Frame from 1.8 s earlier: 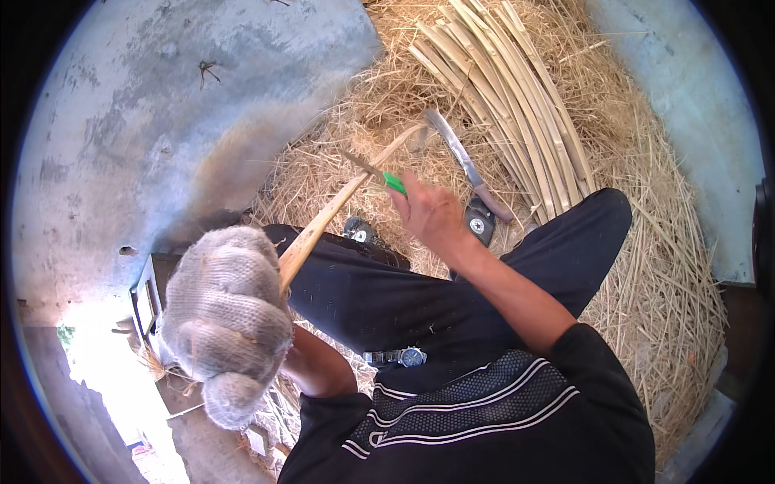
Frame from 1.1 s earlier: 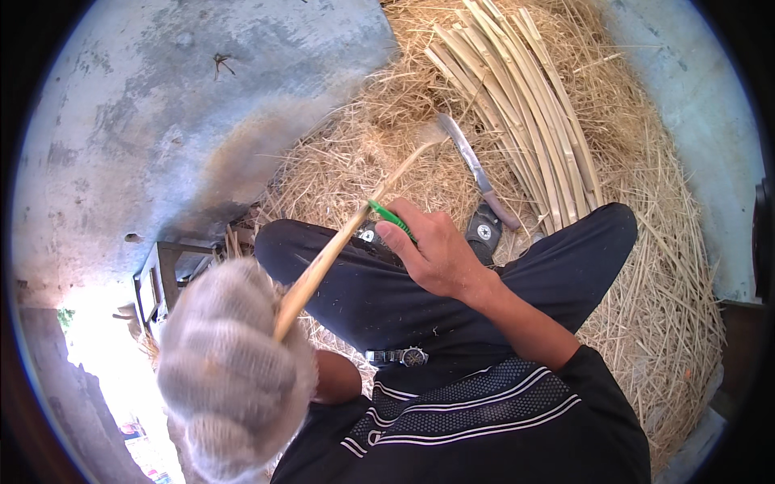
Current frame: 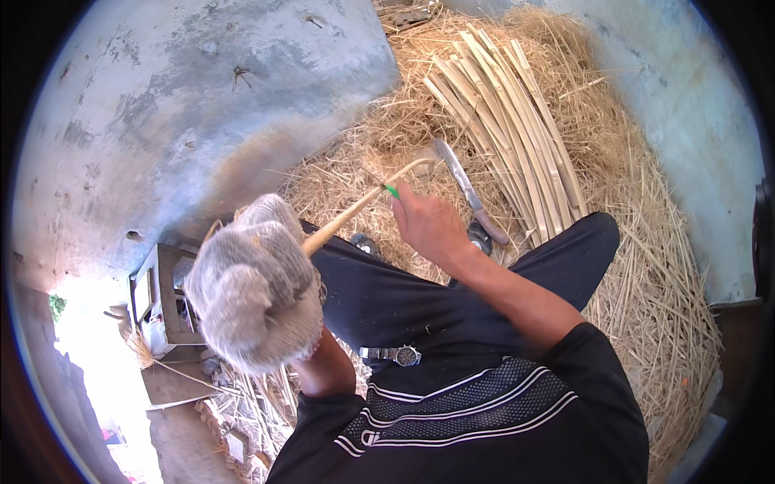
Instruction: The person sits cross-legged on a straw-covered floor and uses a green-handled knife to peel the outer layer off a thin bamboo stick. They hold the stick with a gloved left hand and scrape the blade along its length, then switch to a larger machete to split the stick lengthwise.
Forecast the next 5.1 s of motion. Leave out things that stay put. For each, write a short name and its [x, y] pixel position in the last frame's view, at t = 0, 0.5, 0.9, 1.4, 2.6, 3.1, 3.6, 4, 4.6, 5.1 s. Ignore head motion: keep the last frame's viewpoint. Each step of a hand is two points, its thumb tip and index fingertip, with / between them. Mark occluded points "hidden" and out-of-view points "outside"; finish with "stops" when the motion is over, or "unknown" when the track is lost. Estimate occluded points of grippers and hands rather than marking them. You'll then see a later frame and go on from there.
thin bamboo stick: [364, 201] [357, 209] [364, 205] [358, 217] [345, 212] [355, 210] [359, 205] [345, 209] [358, 200] [343, 207]
green-handled utility knife: [391, 191] [403, 188] [384, 224] [369, 248] [366, 217] [382, 222] [388, 207] [382, 207] [385, 225] [373, 214]
left hand: [240, 280]/[264, 312] [248, 285]/[259, 314] [278, 308]/[271, 308] [304, 307]/[292, 325] [239, 277]/[243, 299] [249, 291]/[260, 302] [256, 304]/[261, 313] [251, 328]/[260, 327] [281, 359]/[292, 311] [258, 318]/[273, 303]
right hand: [394, 205]/[405, 203] [405, 196]/[411, 201] [381, 238]/[395, 236] [367, 264]/[379, 257] [367, 233]/[380, 228] [376, 228]/[392, 226] [384, 216]/[399, 217] [379, 216]/[390, 216] [377, 243]/[389, 239] [371, 232]/[380, 228]

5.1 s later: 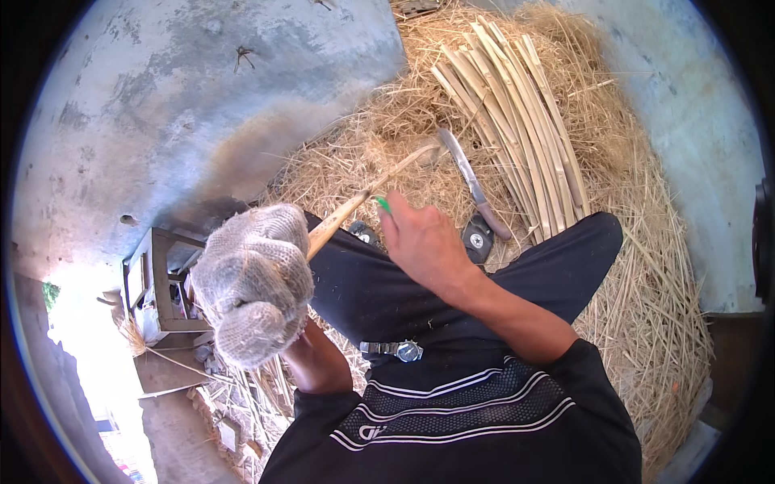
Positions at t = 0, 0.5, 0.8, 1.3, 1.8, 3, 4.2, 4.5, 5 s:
thin bamboo stick: [362, 196] [374, 193] [352, 199] [342, 222] [362, 206] [371, 201] [362, 209] [364, 208] [369, 204]
green-handled utility knife: [383, 203] [398, 190] [409, 182] [372, 240] [385, 222] [397, 218] [378, 213] [390, 210] [382, 215]
left hand: [264, 321]/[279, 300] [277, 332]/[280, 321] [245, 246]/[245, 235] [273, 253]/[236, 264] [265, 263]/[247, 259] [271, 257]/[267, 247] [254, 267]/[230, 253] [260, 283]/[239, 269] [253, 285]/[238, 273]
right hand: [380, 222]/[390, 218] [384, 217]/[396, 213] [402, 191]/[415, 190] [367, 256]/[383, 250] [379, 228]/[390, 226] [391, 226]/[398, 220] [371, 227]/[383, 221] [386, 229]/[399, 229] [380, 231]/[395, 233]

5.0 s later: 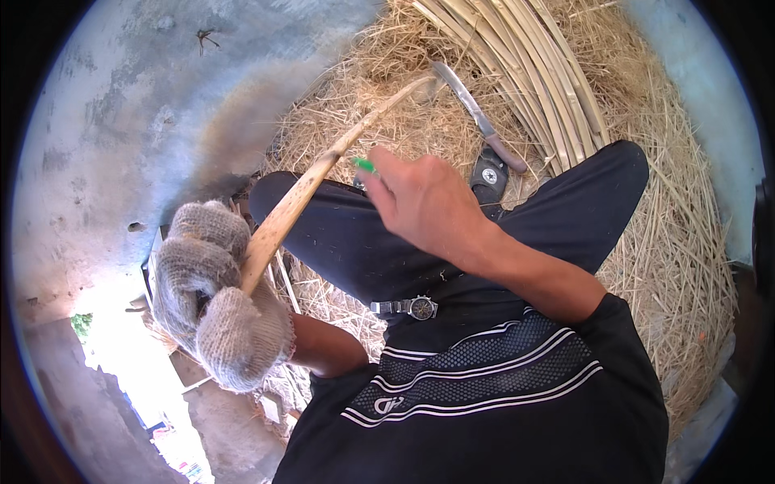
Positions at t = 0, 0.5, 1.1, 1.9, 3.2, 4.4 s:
thin bamboo stick: [331, 156] [342, 156] [348, 154] [346, 152] [318, 150] [350, 135]
green-handled utility knife: [363, 165] [400, 137] [360, 165] [340, 189] [352, 163] [390, 124]
left hand: [213, 278]/[204, 266] [218, 272]/[218, 252] [218, 267]/[226, 257] [207, 261]/[226, 245] [181, 222]/[170, 205] [247, 187]/[195, 173]
right hand: [364, 183]/[382, 182] [397, 140]/[412, 138] [362, 179]/[375, 175] [352, 198]/[357, 185] [353, 170]/[356, 157] [378, 143]/[391, 140]

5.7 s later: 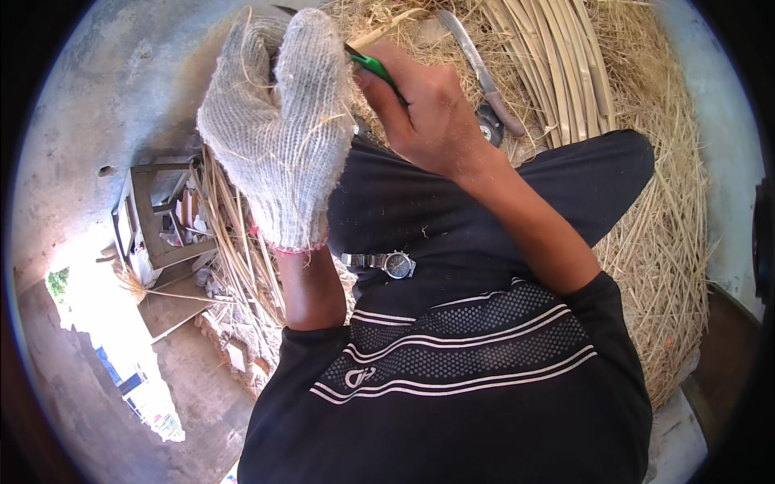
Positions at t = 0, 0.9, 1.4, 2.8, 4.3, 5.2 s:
thin bamboo stick: [368, 38] [343, 24] [331, 16] [286, 59] [249, 91] [304, 43]
green-handled utility knife: [371, 65] [380, 43] [404, 37] [362, 55] [329, 98] [379, 69]
left hand: [304, 37]/[295, 37] [293, 41]/[294, 59] [228, 58]/[250, 74] [119, 122]/[89, 108] [190, 130]/[131, 127] [229, 65]/[231, 82]
right hand: [369, 73]/[371, 66] [382, 63]/[393, 61] [395, 44]/[405, 53] [352, 63]/[368, 66] [335, 107]/[351, 102] [376, 72]/[374, 95]

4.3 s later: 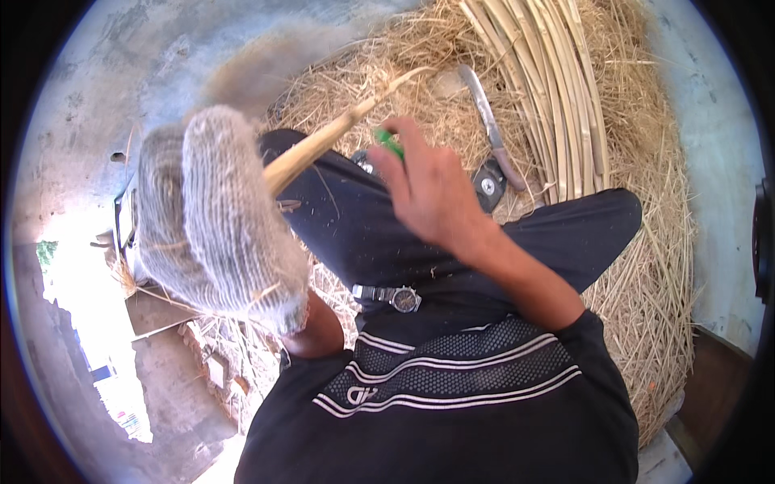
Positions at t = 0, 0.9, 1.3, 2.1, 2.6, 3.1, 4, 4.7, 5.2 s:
thin bamboo stick: [343, 123] [398, 97] [403, 90] [365, 40] [420, 50] [395, 29] [372, 21] [373, 12] [371, 15]
green-handled utility knife: [387, 142] [424, 121] [441, 112] [427, 194] stops
machete with brown handle: [492, 128] [492, 128] [492, 128] [492, 128] [497, 134] [492, 74] [472, 125] [429, 73] [419, 81]
left hand: [277, 139]/[225, 116] [337, 97]/[327, 110] [339, 113]/[328, 89] [294, 14]/[288, 11] outside outside outside outside outside
right hand: [387, 150]/[399, 147] [420, 122]/[412, 142] [428, 126]/[440, 123] [472, 162]/[484, 156] [501, 169]/[513, 162] [497, 112]/[480, 130] [473, 141]/[474, 170] [433, 131]/[441, 138] [424, 146]/[438, 151]

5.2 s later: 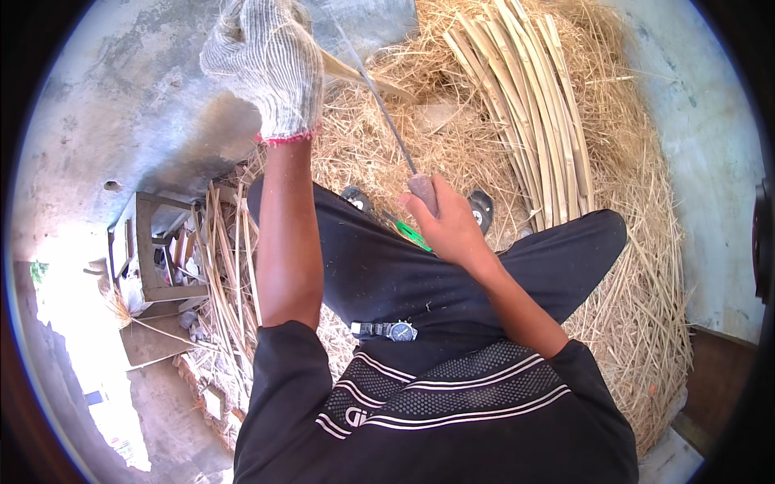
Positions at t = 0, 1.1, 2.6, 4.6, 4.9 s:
thin bamboo stick: [351, 75] [348, 65] [374, 62] [384, 17] [404, 40]
machete with brown handle: [398, 138] [405, 123] [421, 121] [489, 117] [465, 126]
left hand: outside/[285, 3] [256, 4]/[274, 20] [287, 7]/[275, 43] unknown
right hand: [406, 193]/[419, 195] [408, 158]/[424, 177] [412, 142]/[419, 176] [490, 156]/[484, 197] [451, 160]/[461, 177]

